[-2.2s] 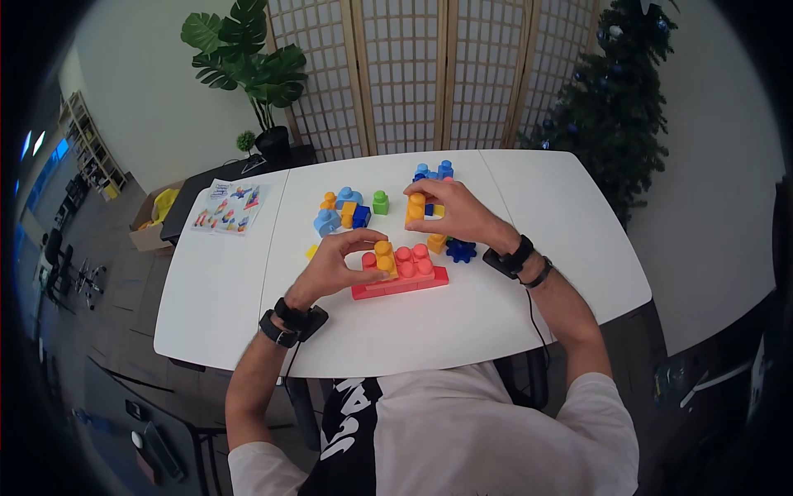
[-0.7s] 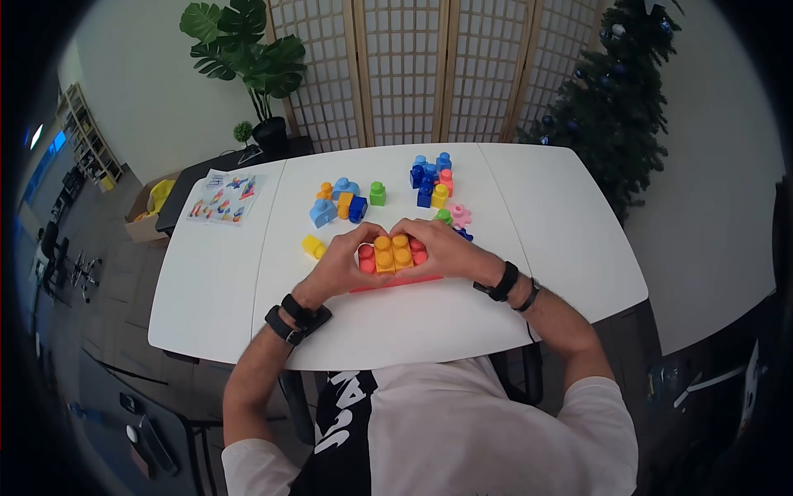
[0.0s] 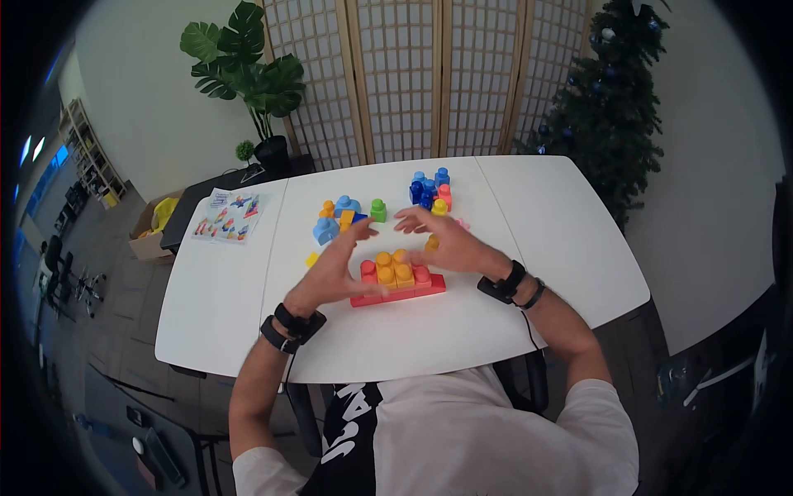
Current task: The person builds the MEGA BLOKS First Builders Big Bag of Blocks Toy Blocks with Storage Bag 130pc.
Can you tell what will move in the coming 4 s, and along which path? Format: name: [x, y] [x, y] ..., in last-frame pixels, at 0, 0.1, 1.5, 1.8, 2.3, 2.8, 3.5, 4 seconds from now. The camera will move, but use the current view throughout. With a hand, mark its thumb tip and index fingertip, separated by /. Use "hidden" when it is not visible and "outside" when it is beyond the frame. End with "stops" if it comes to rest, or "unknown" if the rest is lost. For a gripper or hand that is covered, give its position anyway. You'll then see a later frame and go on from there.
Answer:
orange single-stud block: [346, 219] [346, 219] [346, 221] [363, 254] [361, 260] stops
orange single-stud block: [432, 244] [432, 244] [432, 221] [425, 227] [423, 232] [419, 245] [418, 251] [418, 253]
left hand: [386, 282]/[375, 222] [370, 256]/[360, 211] [335, 221]/[329, 211] [355, 261]/[348, 241] [353, 266]/[349, 246] [363, 264]/[359, 248] stops
right hand: [402, 267]/[395, 225] [413, 234]/[412, 207] [436, 221]/[437, 202] [426, 228]/[429, 210] [424, 234]/[426, 216] [422, 244]/[420, 227] [419, 253]/[419, 237] [419, 257]/[421, 241]

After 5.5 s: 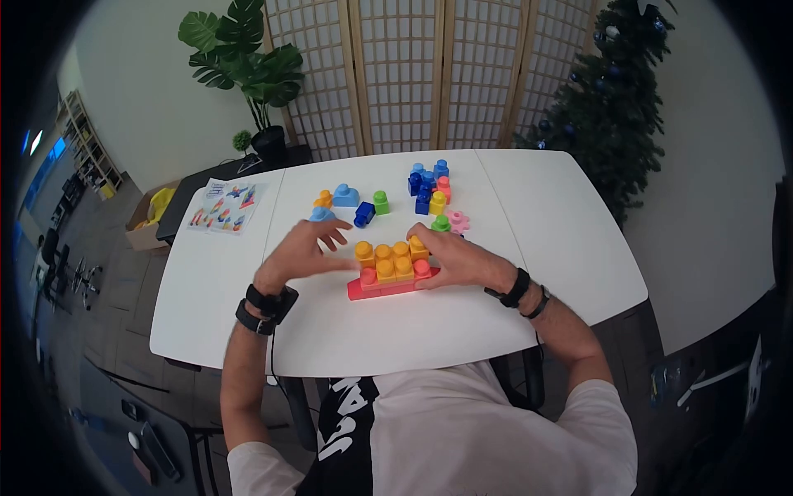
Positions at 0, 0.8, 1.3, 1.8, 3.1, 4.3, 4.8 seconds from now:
orange two-stud block: [323, 198] [323, 186] [393, 242] [393, 247] [390, 249] [391, 237] [391, 237]
yellow single-stud block: [318, 257] [318, 257] [318, 257] [318, 257] [318, 257] [318, 257] [312, 241]
left hand: [354, 263]/[348, 230] [315, 183]/[307, 183] [383, 237]/[378, 229] [384, 250]/[378, 240] [380, 285]/[371, 247] [327, 213]/[325, 198] [308, 251]/[312, 232]
right hand: [419, 278]/[416, 239] [419, 282]/[412, 237] [418, 284]/[414, 238] [422, 283]/[405, 223] [420, 283]/[394, 224] [438, 202]/[438, 190] [452, 199]/[445, 180]

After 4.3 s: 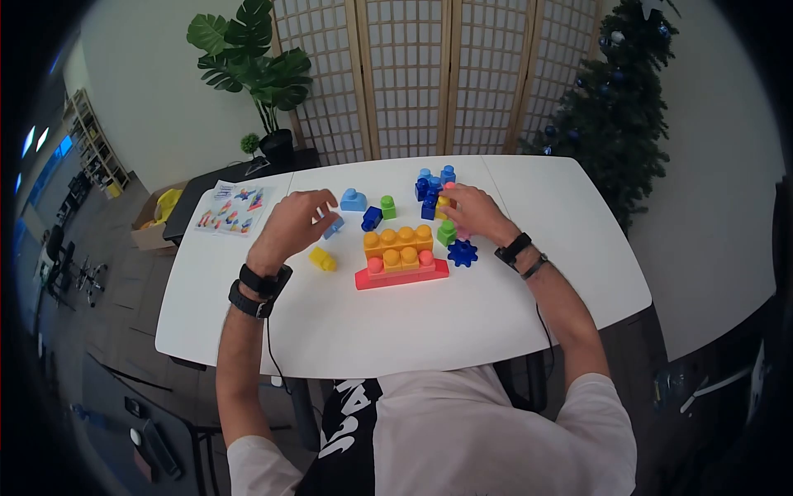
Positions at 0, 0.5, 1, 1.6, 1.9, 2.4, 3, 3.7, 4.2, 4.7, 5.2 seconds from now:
yellow single-stud block: [323, 259] [319, 244] [367, 231] [368, 234] stops
yellow single-stud block: [442, 206] [454, 201] [425, 222] [422, 226] stops
dark blue block: [372, 218] [372, 218] hidden hidden hidden hidden [368, 220] [383, 220] [387, 233] stops
dark blue block: [429, 208] [429, 208] [429, 208] [429, 208] [429, 208] [429, 208] [434, 207] [433, 194] [410, 209] [407, 228] [407, 228]
left hand: [334, 216]/[333, 202] [315, 254]/[319, 235] [366, 240]/[361, 220] [374, 250]/[371, 228] [379, 253]/[376, 231] [352, 209]/[355, 192] [360, 234]/[364, 218] [390, 221]/[376, 208] [396, 237]/[386, 221] [394, 241]/[386, 221] [396, 249]/[387, 224]
right hand: [443, 207]/[444, 195] [457, 204]/[451, 186] [428, 227]/[423, 205] [421, 242]/[421, 218] [419, 246]/[415, 218] [440, 192]/[438, 176] [436, 213]/[438, 201] [435, 188]/[438, 178] [410, 207]/[408, 192] [406, 238]/[408, 216] [404, 242]/[402, 212]

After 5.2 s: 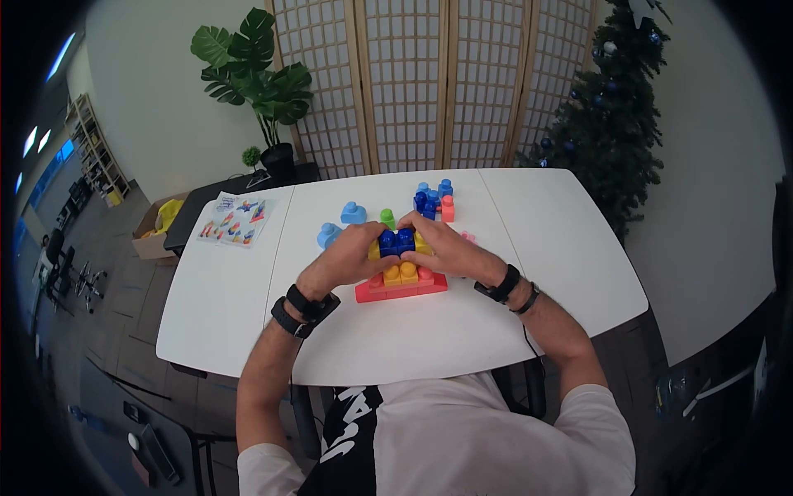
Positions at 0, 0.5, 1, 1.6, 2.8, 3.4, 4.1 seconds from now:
green single-stud block: [387, 218] [387, 218] [387, 218] [358, 198] [366, 230] stops
green single-stud block: [442, 244] [442, 244] [442, 244] [446, 227] [420, 225] stops
left hand: [396, 260]/[387, 236] [394, 256]/[388, 220] [370, 210]/[371, 191] [355, 203]/[355, 184] [368, 243]/[372, 215] [371, 245]/[370, 224] [349, 200]/[348, 181]
right hand: [404, 253]/[402, 225] [400, 248]/[398, 219] [439, 211]/[442, 201] [446, 232]/[443, 217] [417, 240]/[412, 213] [409, 244]/[411, 225] [431, 209]/[427, 193]

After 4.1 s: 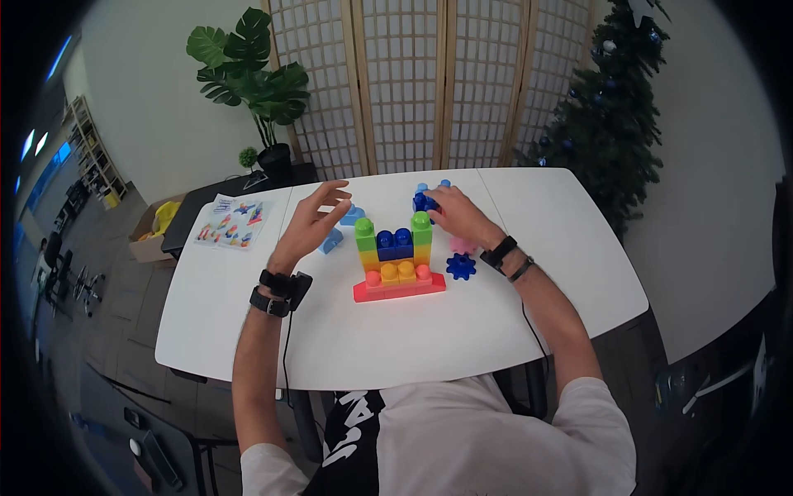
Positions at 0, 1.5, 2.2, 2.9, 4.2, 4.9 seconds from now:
dark blue block: [430, 205] [383, 228] [382, 230] [383, 232] stops
dark blue block: [420, 201] [436, 190] [403, 223] [402, 230] stops
left hand: [348, 202]/[347, 182] [381, 225]/[383, 208] [382, 237]/[381, 216] [395, 248]/[382, 218] [325, 178]/[321, 157] [335, 216]/[328, 193]
right hand: [431, 210]/[427, 193] [443, 186]/[443, 176] [410, 215]/[412, 205] [403, 246]/[395, 211] [437, 167]/[435, 142] [421, 211]/[433, 198]

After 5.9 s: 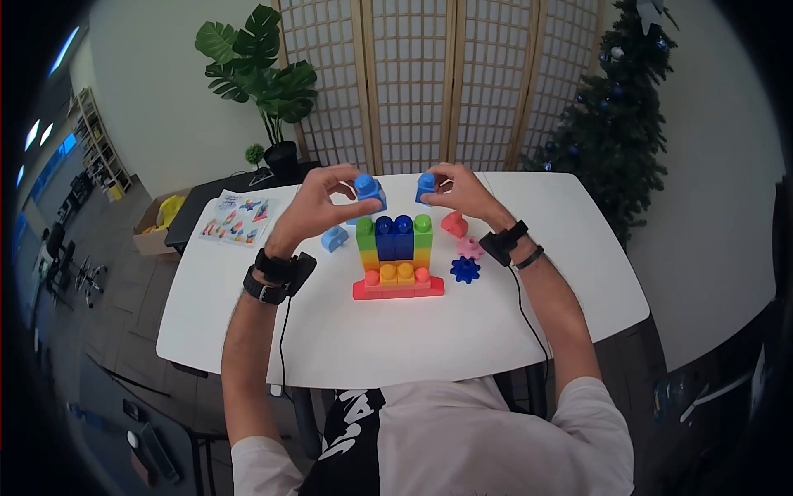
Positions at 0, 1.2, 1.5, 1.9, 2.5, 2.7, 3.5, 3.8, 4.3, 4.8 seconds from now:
medium blue block: [369, 192] [384, 222] stops
medium blue block: [426, 187] [404, 222] stops
wide light blue rounded block: [357, 213] [357, 213] [358, 211] [367, 153] [392, 200] stops
small light blue block: [429, 194] [429, 194] [429, 194] [427, 198] [422, 167] [411, 142] [389, 175] stops
left hand: [376, 202]/[370, 192] [353, 205]/[349, 178] [356, 221]/[358, 205] [365, 168]/[360, 154] [388, 216]/[389, 194] [388, 215]/[391, 196] [394, 227]/[395, 197] [393, 229]/[396, 197] [393, 232]/[395, 199] [378, 260]/[383, 235]
right hand: [425, 201]/[423, 185] [442, 169]/[434, 164] [440, 179]/[442, 164] [426, 204]/[424, 186] [419, 169]/[422, 152] [410, 146]/[409, 123] [389, 191]/[376, 151] [390, 196]/[377, 151] [389, 206]/[378, 146] [401, 247]/[407, 210]

